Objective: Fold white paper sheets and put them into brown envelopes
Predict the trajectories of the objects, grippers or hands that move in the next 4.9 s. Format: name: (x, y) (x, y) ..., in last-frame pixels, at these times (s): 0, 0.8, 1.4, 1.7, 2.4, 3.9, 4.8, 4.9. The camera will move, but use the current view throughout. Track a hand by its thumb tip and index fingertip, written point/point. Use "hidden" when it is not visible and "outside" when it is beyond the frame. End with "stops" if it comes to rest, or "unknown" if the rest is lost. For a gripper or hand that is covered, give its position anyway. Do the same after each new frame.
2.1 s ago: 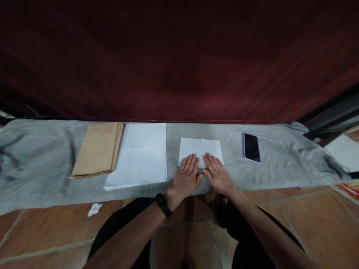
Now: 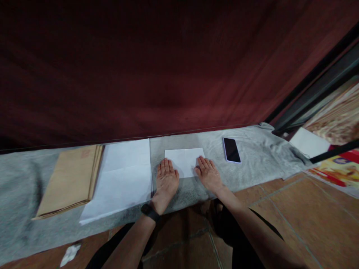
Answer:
left hand: (174, 172)/(170, 160) (182, 168)/(179, 156) (177, 169)/(171, 158) (178, 163)/(173, 155) (178, 162)/(175, 153) (177, 176)/(176, 162) (190, 185)/(184, 169) (189, 185)/(184, 169)
right hand: (196, 169)/(197, 159) (187, 166)/(187, 157) (197, 166)/(198, 156) (196, 159)/(196, 152) (187, 160)/(188, 151) (208, 163)/(210, 153) (207, 164)/(207, 161) (207, 164)/(206, 162)

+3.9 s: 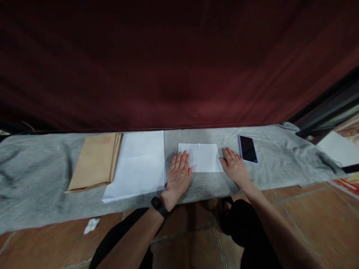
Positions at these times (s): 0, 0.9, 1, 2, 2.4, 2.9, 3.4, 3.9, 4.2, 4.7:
folded white paper sheet: (199, 158) (199, 157) (199, 157) (200, 156) (201, 157) (208, 162) (200, 164) (198, 156) stops
left hand: (190, 169)/(189, 155) (202, 180)/(197, 163) (202, 179)/(197, 163) (202, 176)/(202, 163) (200, 172)/(206, 164) (193, 171)/(203, 167) (183, 180)/(196, 174) (187, 165)/(188, 168) (184, 161)/(182, 154) (182, 161)/(181, 152)
right hand: (221, 160)/(224, 150) (221, 161)/(221, 157) (220, 161)/(219, 158) (218, 163)/(220, 163) (224, 158)/(217, 163) (230, 168)/(224, 160) (217, 173)/(213, 171) (212, 161)/(211, 163) (209, 158)/(210, 158) (209, 159)/(208, 154)

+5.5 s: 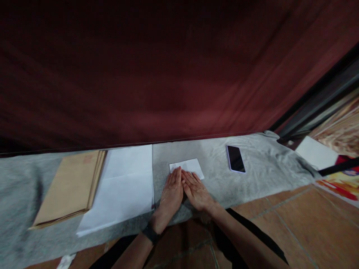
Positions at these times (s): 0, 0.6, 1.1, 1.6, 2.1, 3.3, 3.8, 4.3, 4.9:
left hand: (179, 183)/(181, 170) (183, 191)/(175, 175) (188, 186)/(186, 171) (184, 181)/(184, 167) (177, 180)/(175, 167) (182, 177)/(180, 165) (176, 178)/(172, 165) (189, 186)/(186, 172) (190, 188)/(178, 173)
right hand: (184, 186)/(180, 175) (194, 187)/(195, 172) (197, 179)/(195, 168) (184, 177)/(183, 167) (194, 174)/(195, 163) (188, 173)/(189, 162) (196, 172)/(199, 161) (189, 184)/(189, 170) (201, 180)/(203, 167)

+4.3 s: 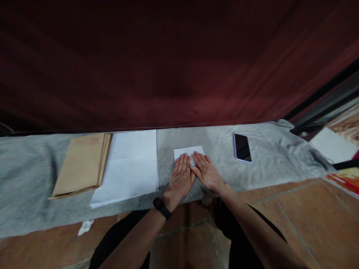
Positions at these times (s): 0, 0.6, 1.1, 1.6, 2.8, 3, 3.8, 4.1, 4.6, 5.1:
folded white paper sheet: (189, 157) (190, 158) (189, 158) (189, 158) (190, 158) (189, 158) (189, 157) (189, 157) (188, 145) (188, 153)
left hand: (192, 171)/(189, 158) (193, 174)/(181, 159) (189, 173)/(184, 159) (187, 174)/(179, 159) (190, 177)/(181, 162) (187, 177)/(179, 162) (180, 173)/(181, 163) (178, 173)/(184, 167) (177, 157)/(179, 159) (186, 163)/(183, 161)
right hand: (192, 169)/(193, 156) (205, 166)/(207, 154) (191, 174)/(189, 160) (196, 172)/(197, 157) (201, 170)/(203, 156) (202, 169)/(205, 155) (195, 172)/(196, 159) (196, 171)/(195, 159) (207, 155)/(212, 145) (201, 158)/(201, 155)

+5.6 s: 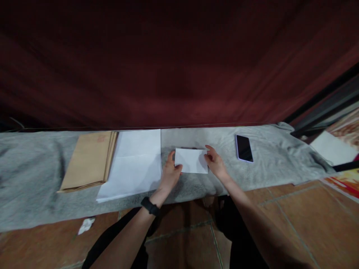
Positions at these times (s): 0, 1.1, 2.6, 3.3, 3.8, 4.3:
left hand: (182, 166)/(175, 152) (197, 180)/(189, 163) (191, 168)/(190, 157) (181, 167)/(175, 155) (194, 167)/(194, 155) (192, 167)/(193, 155)
right hand: (206, 156)/(205, 146) (197, 172)/(196, 160) (191, 167)/(191, 156) (196, 166)/(202, 154) (197, 165)/(202, 155) (190, 162)/(189, 152)

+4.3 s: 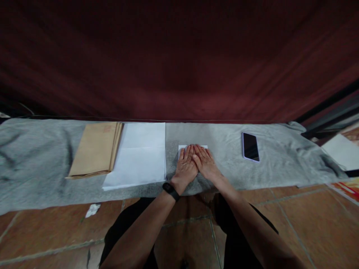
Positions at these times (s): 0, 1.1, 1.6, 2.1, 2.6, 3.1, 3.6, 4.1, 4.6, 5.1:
left hand: (196, 162)/(197, 150) (189, 160)/(184, 147) (185, 162)/(183, 148) (192, 172)/(192, 157) (188, 171)/(183, 157) (198, 177)/(197, 162) (198, 179)/(199, 164) (199, 182)/(197, 165) (195, 180)/(190, 163) (190, 173)/(190, 163)
right hand: (194, 157)/(194, 147) (203, 159)/(207, 148) (209, 158)/(211, 147) (199, 169)/(200, 156) (204, 169)/(207, 155) (200, 173)/(199, 159) (200, 173)/(199, 160) (205, 174)/(205, 159) (208, 175)/(209, 162) (196, 167)/(196, 155)

